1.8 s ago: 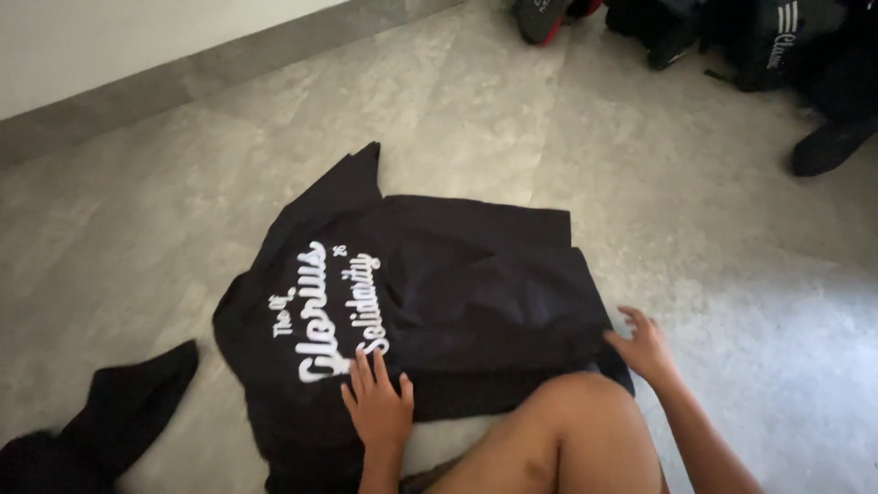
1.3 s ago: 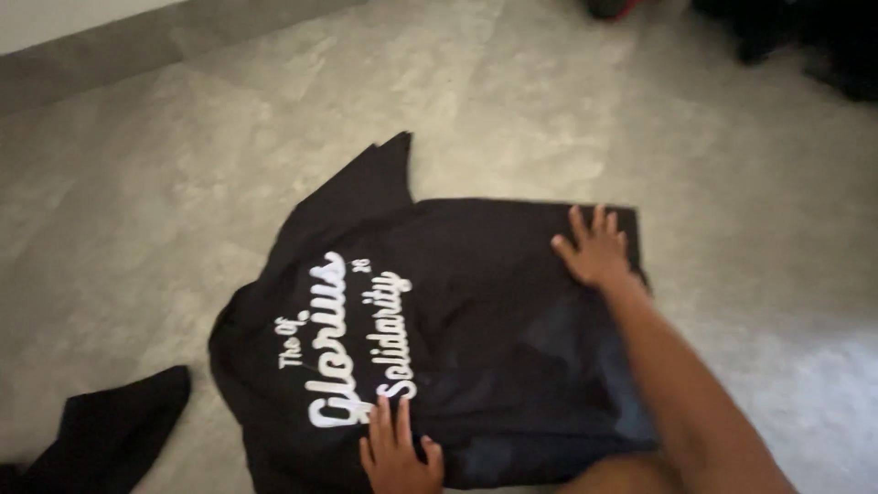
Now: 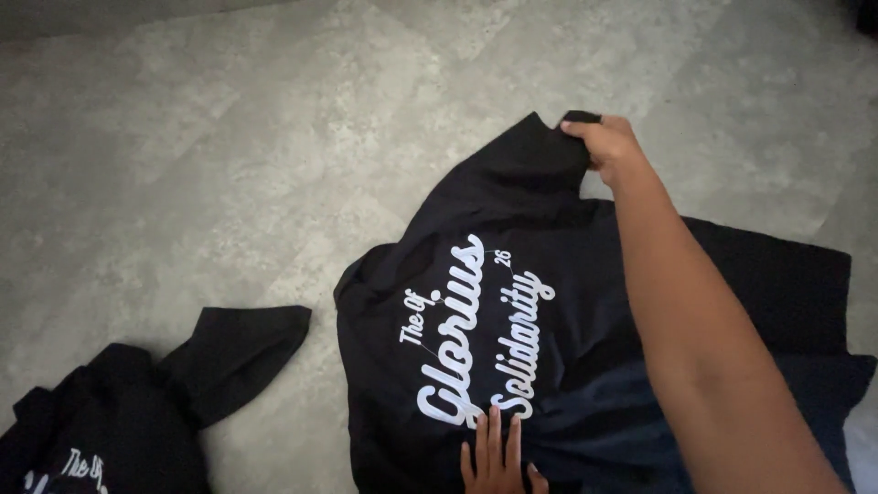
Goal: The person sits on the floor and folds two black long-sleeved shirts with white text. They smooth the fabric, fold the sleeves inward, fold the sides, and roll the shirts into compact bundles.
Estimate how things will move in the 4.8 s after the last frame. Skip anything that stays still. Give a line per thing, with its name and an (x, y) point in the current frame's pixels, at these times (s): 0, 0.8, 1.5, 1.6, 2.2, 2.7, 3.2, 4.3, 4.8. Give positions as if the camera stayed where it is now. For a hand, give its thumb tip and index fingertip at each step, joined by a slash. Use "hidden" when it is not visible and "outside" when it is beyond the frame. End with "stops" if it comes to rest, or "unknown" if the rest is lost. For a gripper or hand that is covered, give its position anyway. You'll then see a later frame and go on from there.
black shirt with white lettering: (590, 350) (571, 340) (571, 340) (571, 340) (571, 340) (571, 340) (571, 340) (571, 340) (601, 423)
left hand: (538, 466)/(515, 414) (536, 466)/(515, 415) (542, 468)/(512, 407) (540, 457)/(507, 402) (425, 342)/(389, 303) (421, 340)/(406, 294) (423, 340)/(407, 293) (417, 481)/(379, 424) outside
right hand: (564, 122)/(573, 123) (443, 212)/(472, 175) (508, 237)/(515, 197) (567, 254)/(577, 215) (785, 377)/(812, 337) (662, 232)/(670, 204) (658, 207)/(674, 168) outside/(784, 449) outside

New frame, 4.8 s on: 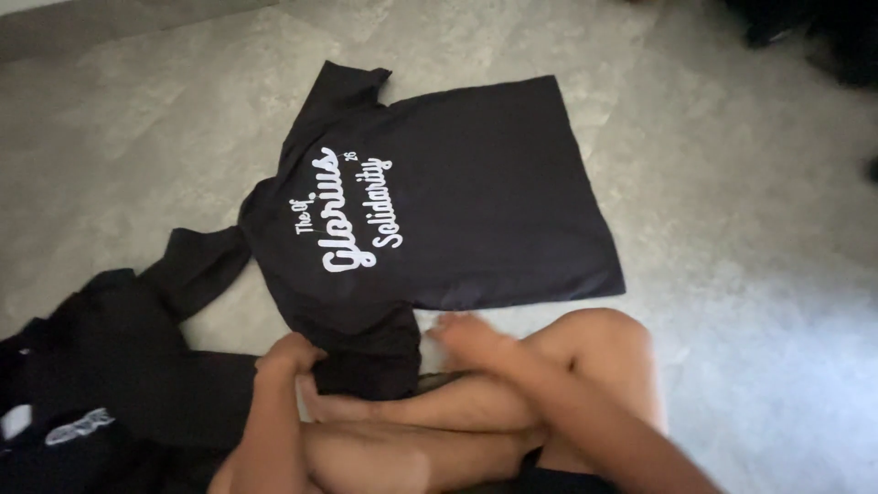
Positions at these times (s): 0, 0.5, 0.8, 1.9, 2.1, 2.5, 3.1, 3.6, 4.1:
left hand: (325, 352)/(307, 352) (321, 321)/(311, 296) (290, 339)/(289, 312) (306, 379)/(310, 360) (303, 381)/(307, 361) (311, 410)/(322, 379) (401, 413)/(369, 353) (336, 381)/(345, 355) (317, 369)/(325, 343)
right hand: (438, 361)/(428, 333) (389, 394)/(378, 352) (391, 378)/(389, 372) (386, 398)/(393, 357) (404, 384)/(399, 346) (432, 359)/(411, 343) (416, 350)/(410, 340) (421, 351)/(416, 331) (616, 294)/(611, 277)

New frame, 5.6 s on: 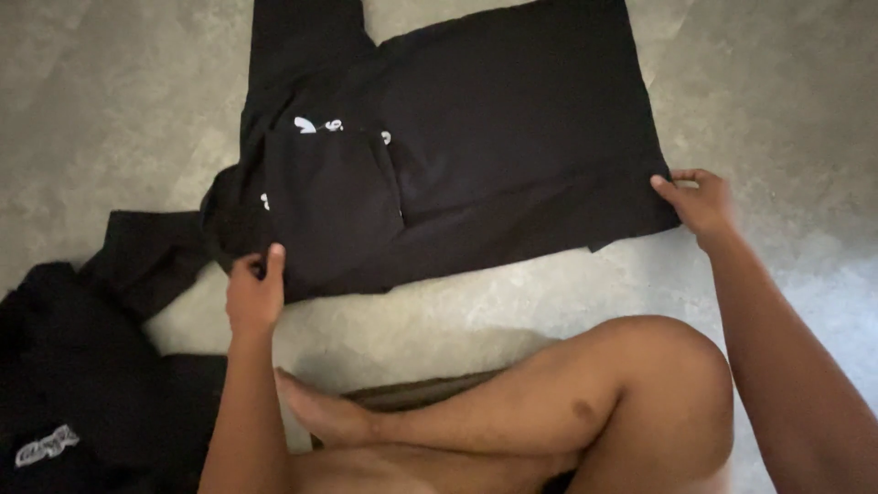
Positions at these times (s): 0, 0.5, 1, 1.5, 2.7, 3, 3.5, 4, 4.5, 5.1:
black shirt with white lettering: (446, 158) (463, 198) (456, 194) (455, 218) (455, 218) (455, 218) (455, 218) (455, 218) (441, 218) (460, 253)
left hand: (278, 244)/(253, 255) (297, 291)/(275, 297) (276, 280)/(268, 283) (362, 321)/(344, 319) (305, 305)/(273, 292) (331, 297)/(286, 285) (335, 289)/(286, 272) (334, 288)/(296, 268) (340, 327)/(329, 315) (356, 302)/(309, 275)
right hand: (653, 178)/(668, 178) (692, 232)/(692, 235) (687, 227)/(707, 228) (447, 315)/(435, 268) (431, 290)/(428, 249) (374, 212)/(366, 171) (297, 162)/(297, 127) (329, 74)/(355, 29) (304, 73)/(301, 35) (515, 116)/(475, 86)

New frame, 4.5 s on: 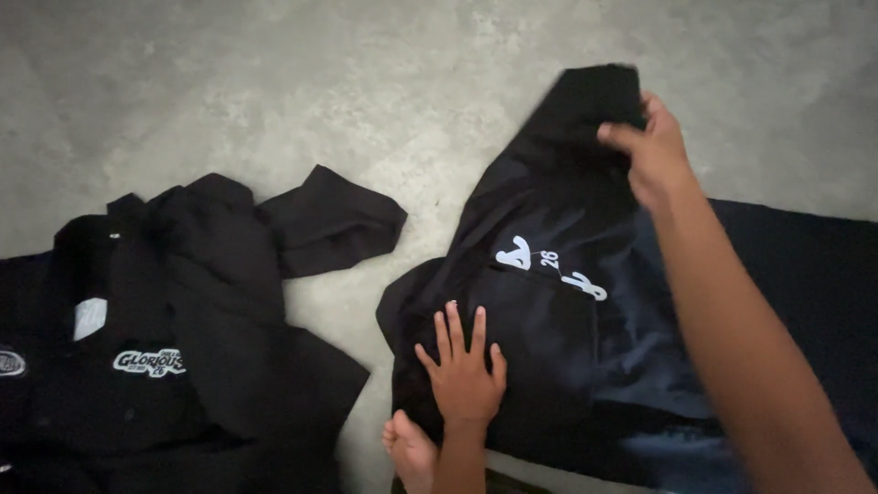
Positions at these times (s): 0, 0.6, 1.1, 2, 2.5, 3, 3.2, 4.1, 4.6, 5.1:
black shirt with white lettering: (638, 336) (600, 355) (582, 339) (576, 341) (592, 348) (519, 300) (391, 306) (546, 308) stops
left hand: (461, 372)/(452, 353) (493, 360)/(465, 313) (459, 358)/(438, 314) (410, 352)/(385, 337) (536, 328)/(525, 278) (486, 352)/(476, 319) (398, 361)/(381, 351) (495, 347)/(475, 291) (469, 328)/(448, 279) (480, 333)/(465, 280)
right hand: (598, 142)/(614, 105) (753, 272)/(728, 223) (848, 290)/(843, 269) (814, 375)/(813, 360) (738, 344)/(756, 305) (690, 327)/(693, 312) (597, 274)/(603, 260) (673, 343)/(703, 311) (570, 325)/(577, 270) (416, 231)/(414, 198)

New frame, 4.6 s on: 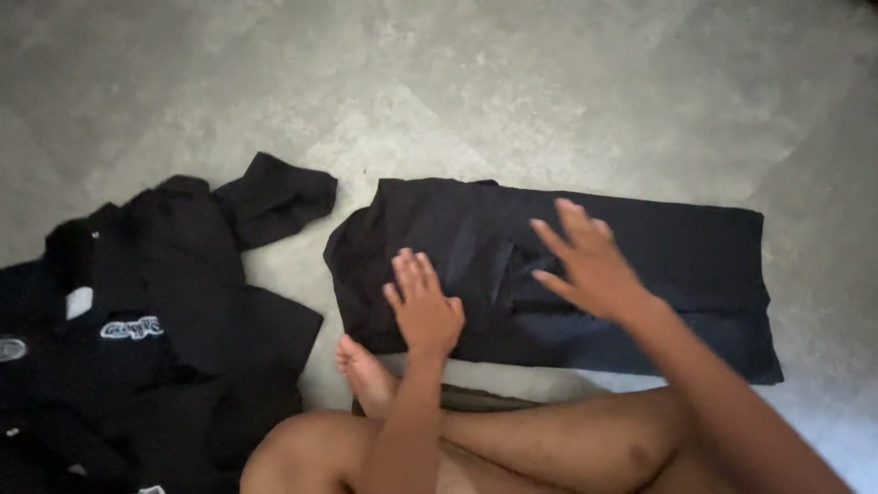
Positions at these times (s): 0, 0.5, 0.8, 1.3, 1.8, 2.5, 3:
black shirt with white lettering: (538, 279) (538, 279) (538, 279) (538, 279) (538, 279) (536, 254) (549, 158)
left hand: (450, 299)/(424, 257) (461, 301)/(440, 257) (463, 287)/(439, 254) (457, 286)/(435, 248) (461, 295)/(437, 248) (464, 298)/(440, 251) (490, 239)/(481, 199)
right hand: (537, 275)/(534, 225) (390, 221)/(385, 193) (362, 246)/(328, 244) (340, 317)/(321, 292) (424, 228)/(418, 192) (533, 318)/(507, 257) (505, 166)/(533, 126)

